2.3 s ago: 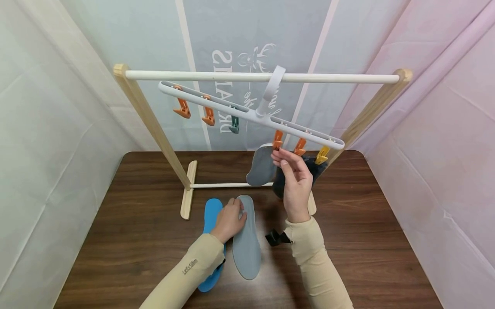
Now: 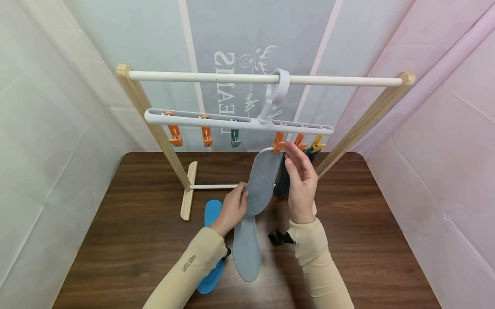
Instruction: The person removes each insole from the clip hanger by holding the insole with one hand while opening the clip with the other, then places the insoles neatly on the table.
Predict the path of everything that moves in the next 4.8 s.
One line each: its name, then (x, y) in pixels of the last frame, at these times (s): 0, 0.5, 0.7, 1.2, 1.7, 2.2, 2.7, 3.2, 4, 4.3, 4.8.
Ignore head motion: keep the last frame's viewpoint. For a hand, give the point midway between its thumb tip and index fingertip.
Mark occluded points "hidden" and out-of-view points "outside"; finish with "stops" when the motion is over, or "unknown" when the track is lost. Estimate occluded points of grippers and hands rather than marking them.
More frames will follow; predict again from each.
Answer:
gray insole: (262, 181) (262, 184) (263, 186) (264, 188) (264, 189) (264, 188) (261, 195) (252, 203) (245, 211) (246, 221) (247, 232)
left hand: (253, 191) (253, 195) (254, 197) (256, 198) (256, 199) (255, 200) (252, 209) (244, 217) (240, 228) (240, 234) (240, 244)
right hand: (293, 151) (289, 147) (284, 143) (281, 139) (278, 137) (281, 132) (282, 131) (278, 136) (281, 141) (281, 144) (278, 149)

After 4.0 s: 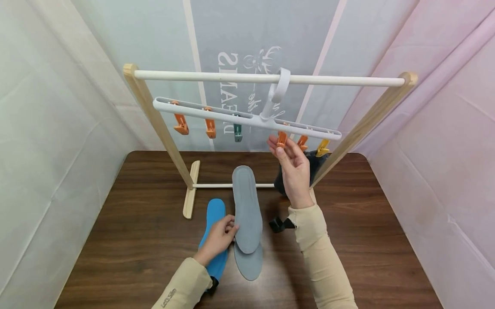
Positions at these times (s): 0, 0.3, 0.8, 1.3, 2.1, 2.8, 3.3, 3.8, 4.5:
gray insole: (247, 209) (248, 219) (248, 230) (249, 235) (251, 239) stops
left hand: (242, 226) (242, 233) (242, 243) (243, 248) (240, 246) (250, 221) (263, 198) (275, 188) (285, 187)
right hand: (283, 140) (283, 144) (280, 148) (279, 152) (282, 155) (292, 159) (305, 160) (320, 159) (323, 160)

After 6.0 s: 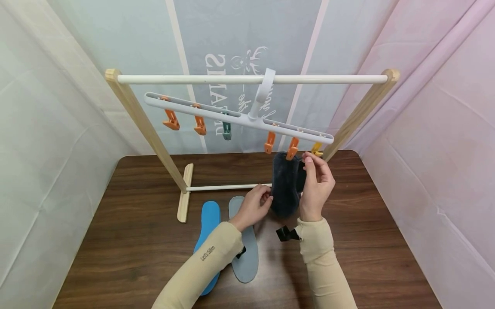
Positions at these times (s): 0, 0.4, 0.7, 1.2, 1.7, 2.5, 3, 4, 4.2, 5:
black fleece insole: (285, 185) (283, 185) (282, 189) (283, 190) (283, 192) (277, 209) (276, 222) (277, 237) stops
left hand: (277, 197) (275, 197) (275, 197) (276, 199) (276, 201) (273, 219) (273, 228) (276, 240) (275, 238) (272, 234)
right hand: (312, 155) (302, 153) (297, 149) (298, 144) (299, 141) (297, 140) (298, 141) (299, 147) (299, 149) (301, 152)

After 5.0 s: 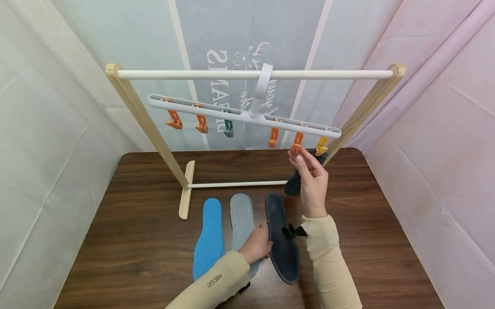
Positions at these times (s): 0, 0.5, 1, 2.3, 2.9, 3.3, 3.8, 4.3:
black fleece insole: (296, 180) (296, 180) (296, 180) (306, 180) (303, 184) (303, 186) (305, 190) (301, 197)
left hand: (274, 233) (275, 227) (281, 205) (297, 187) (294, 192) (292, 193) (293, 197) (289, 204)
right hand: (304, 151) (305, 154) (316, 161) (333, 158) (327, 153) (327, 150) stops

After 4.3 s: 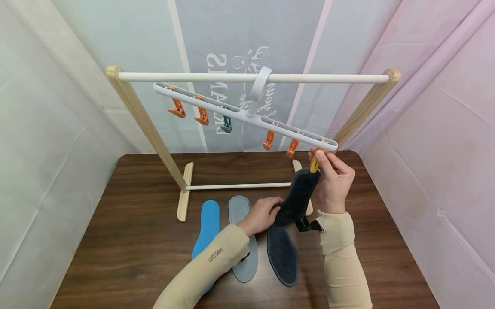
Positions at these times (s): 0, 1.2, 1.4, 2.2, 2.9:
black fleece insole: (298, 198) (288, 216) (287, 218) (284, 231) (281, 239)
white clip hanger with colored pegs: (249, 118) (251, 120) (253, 121) (259, 122) (260, 122)
left hand: (287, 206) (283, 229) (283, 233) (280, 241) (276, 244)

